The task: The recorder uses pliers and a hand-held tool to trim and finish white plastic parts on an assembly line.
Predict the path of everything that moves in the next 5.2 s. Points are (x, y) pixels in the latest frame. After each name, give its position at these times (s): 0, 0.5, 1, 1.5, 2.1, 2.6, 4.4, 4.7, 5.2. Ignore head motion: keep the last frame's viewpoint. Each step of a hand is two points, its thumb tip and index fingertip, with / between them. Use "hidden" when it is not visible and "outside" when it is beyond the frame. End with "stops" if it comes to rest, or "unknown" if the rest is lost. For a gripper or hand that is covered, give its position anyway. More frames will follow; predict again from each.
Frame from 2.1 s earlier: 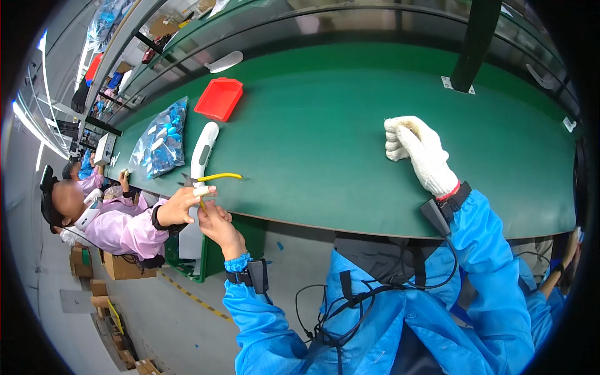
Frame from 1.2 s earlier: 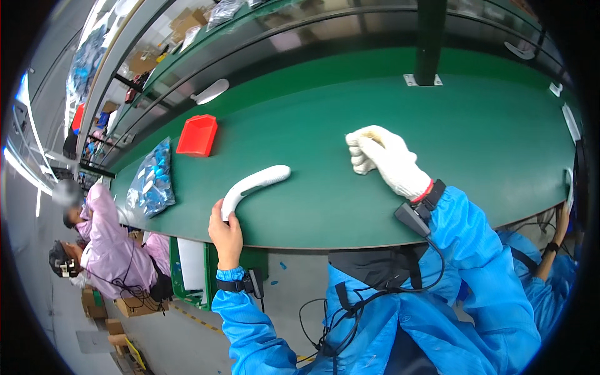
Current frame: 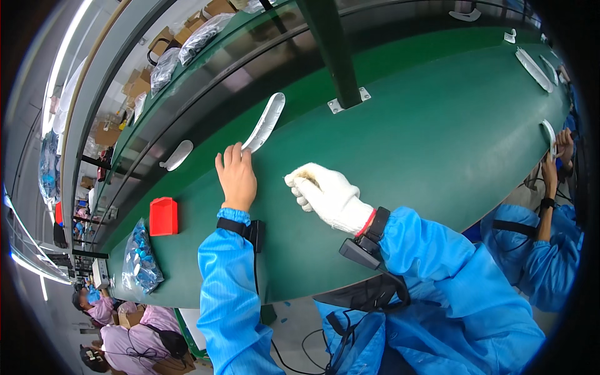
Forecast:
curved white plastic shell: (266, 123) (446, 43) stops
left hand: (245, 162)/(246, 150) (247, 152)/(243, 136) (198, 236)/(182, 228) (194, 241)/(182, 236) stops
right hand: (297, 182)/(291, 184) (298, 185)/(292, 186) (299, 181)/(292, 183) (299, 182)/(294, 184) (303, 169)/(297, 164) (305, 198)/(298, 161) (304, 175)/(305, 166) (302, 178)/(299, 162) (326, 124)/(290, 150)

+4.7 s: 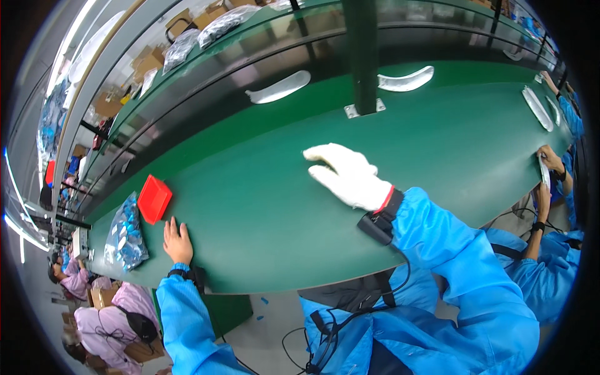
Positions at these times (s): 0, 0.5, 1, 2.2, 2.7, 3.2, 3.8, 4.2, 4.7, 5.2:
right hand: (315, 171)/(314, 156) (346, 125)/(306, 144) (351, 120)/(305, 147) (354, 114)/(341, 109) (344, 120)/(335, 119) (336, 134)/(330, 125) (327, 135)/(323, 131) (324, 135)/(319, 132) stops

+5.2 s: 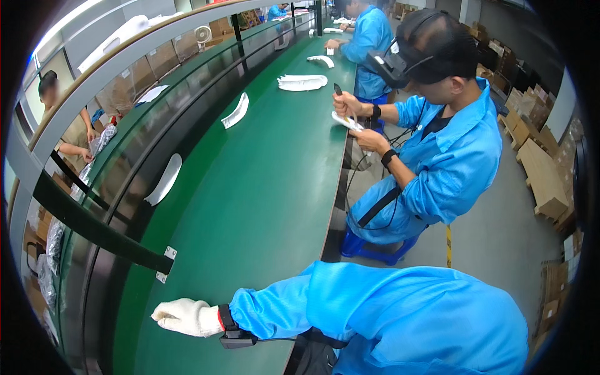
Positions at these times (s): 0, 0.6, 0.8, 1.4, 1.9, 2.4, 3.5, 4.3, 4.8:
right hand: (162, 322)/(160, 318) (161, 319)/(159, 315) (162, 319)/(160, 316) (164, 323)/(161, 318) (169, 324)/(165, 318) (171, 321)/(165, 314) (172, 308)/(165, 305) stops

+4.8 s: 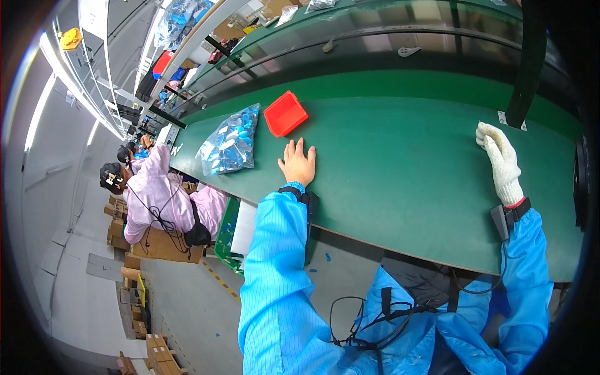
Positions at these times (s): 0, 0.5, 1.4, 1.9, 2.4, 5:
right hand: (488, 138)/(481, 127) (487, 138)/(480, 127) (516, 120)/(506, 113) unknown

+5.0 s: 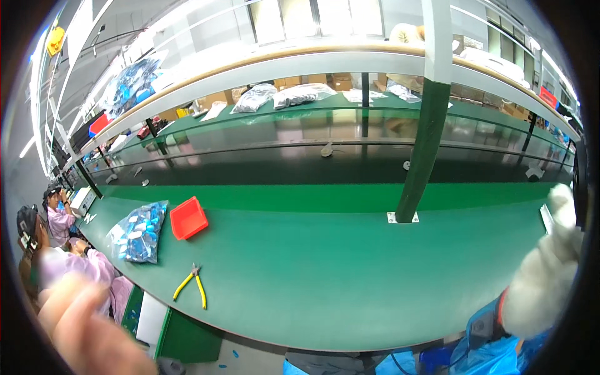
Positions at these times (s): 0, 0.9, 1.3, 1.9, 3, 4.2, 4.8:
yellow-handled cutting pliers: (192, 284) (233, 278) (339, 269) (425, 284) (413, 237) (411, 229) (425, 237)
left hand: (109, 333)/(81, 281) (208, 280)/(206, 279) (300, 281)/(306, 273) (331, 302)/(346, 294) (298, 304)/(298, 284) (294, 299)/(290, 284) (300, 300)/(296, 285)
right hand: (564, 263)/(566, 222) (366, 274)/(363, 267) (333, 276)/(326, 264) (444, 269)/(433, 269) (416, 242)/(417, 243) (423, 229)/(415, 238) (431, 229)/(425, 239)

